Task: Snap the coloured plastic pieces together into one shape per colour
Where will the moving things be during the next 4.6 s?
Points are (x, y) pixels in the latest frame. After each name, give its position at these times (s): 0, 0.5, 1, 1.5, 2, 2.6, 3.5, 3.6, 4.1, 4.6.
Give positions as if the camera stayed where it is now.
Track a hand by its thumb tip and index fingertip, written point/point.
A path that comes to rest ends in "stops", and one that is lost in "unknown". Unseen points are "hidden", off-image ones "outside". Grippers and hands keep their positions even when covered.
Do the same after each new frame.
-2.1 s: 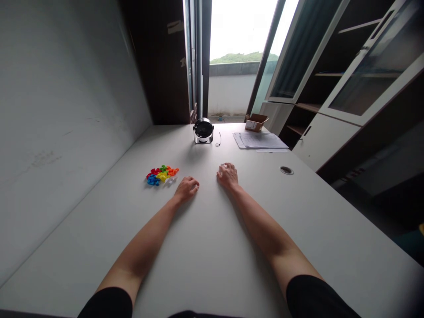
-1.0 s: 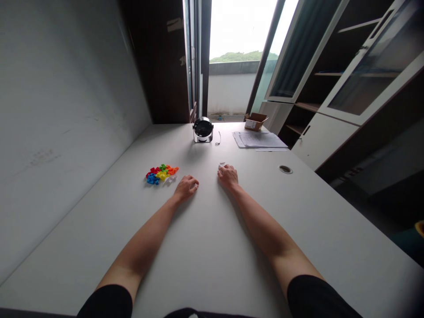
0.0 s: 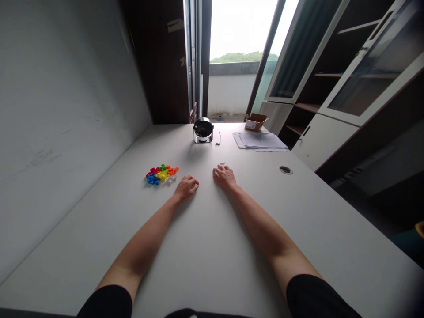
white plastic piece: (174, 179) (175, 179) (184, 178) (192, 177) (199, 182) (201, 183) (199, 184) (199, 184) (199, 182) (210, 180)
right hand: (215, 175)/(214, 171) (215, 175)/(214, 172) (215, 175)/(213, 174) (211, 177)/(208, 174) (204, 182)/(198, 177) (203, 184)/(200, 180) (203, 182)/(203, 184) (204, 182)/(203, 184) (202, 184)/(199, 180) (209, 181)/(208, 181)

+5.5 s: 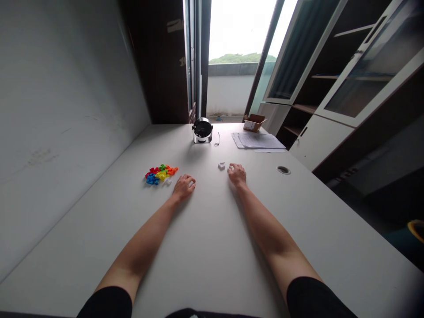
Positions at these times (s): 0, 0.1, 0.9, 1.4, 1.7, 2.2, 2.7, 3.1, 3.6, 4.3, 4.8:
white plastic piece: (168, 183) (168, 183) (168, 183) (168, 183) (168, 183) (169, 181) (188, 179) (197, 182) stops
right hand: (231, 169)/(230, 166) (231, 169)/(230, 167) (228, 170)/(228, 166) (226, 170)/(228, 165) (226, 169)/(227, 164) (228, 166)/(231, 163) (230, 166)/(229, 164) (222, 169)/(219, 169) (201, 187)/(197, 183) (203, 183)/(201, 183) (202, 180)/(201, 181)

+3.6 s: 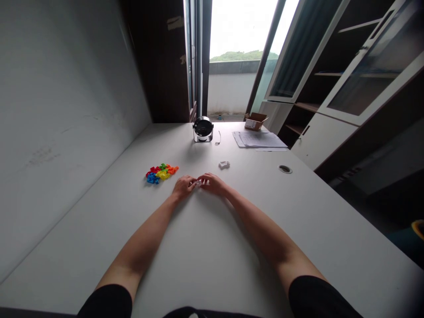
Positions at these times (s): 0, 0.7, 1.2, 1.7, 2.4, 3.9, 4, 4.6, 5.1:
white plastic piece: (198, 183) (199, 183) (199, 182) (198, 182) (199, 183) (198, 181) (198, 181) (228, 164) (227, 165)
right hand: (201, 186)/(197, 182) (203, 182)/(202, 182) (202, 180)/(201, 181) (202, 184)/(199, 180) (202, 182)/(202, 183) (201, 185)/(199, 179) (201, 185)/(200, 179) (225, 165)/(228, 161) (224, 166)/(226, 162)

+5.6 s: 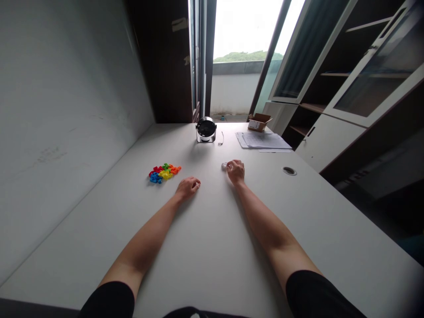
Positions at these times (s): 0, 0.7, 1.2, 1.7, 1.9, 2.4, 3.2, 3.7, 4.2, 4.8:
orange plastic piece: (178, 169) (178, 169) (179, 168) (190, 170) stops
orange plastic piece: (175, 171) (175, 171) hidden hidden hidden hidden (197, 177) (197, 179) (203, 182) (205, 183)
left hand: (199, 185)/(201, 186) (195, 180)/(197, 182) (187, 177)/(187, 172) (194, 182)/(197, 177) (200, 184)/(202, 180) (198, 183)/(202, 179) (198, 183)/(199, 179) (199, 182)/(200, 179) (201, 184)/(202, 181) (203, 185)/(204, 181)
right hand: (229, 166)/(227, 166) (224, 169)/(221, 168) (218, 173)/(215, 174) (214, 176)/(211, 177) (208, 179)/(206, 180) (212, 177)/(209, 177) (211, 183)/(209, 183) (212, 183)/(209, 183) (209, 185)/(206, 181) (209, 185)/(207, 183)

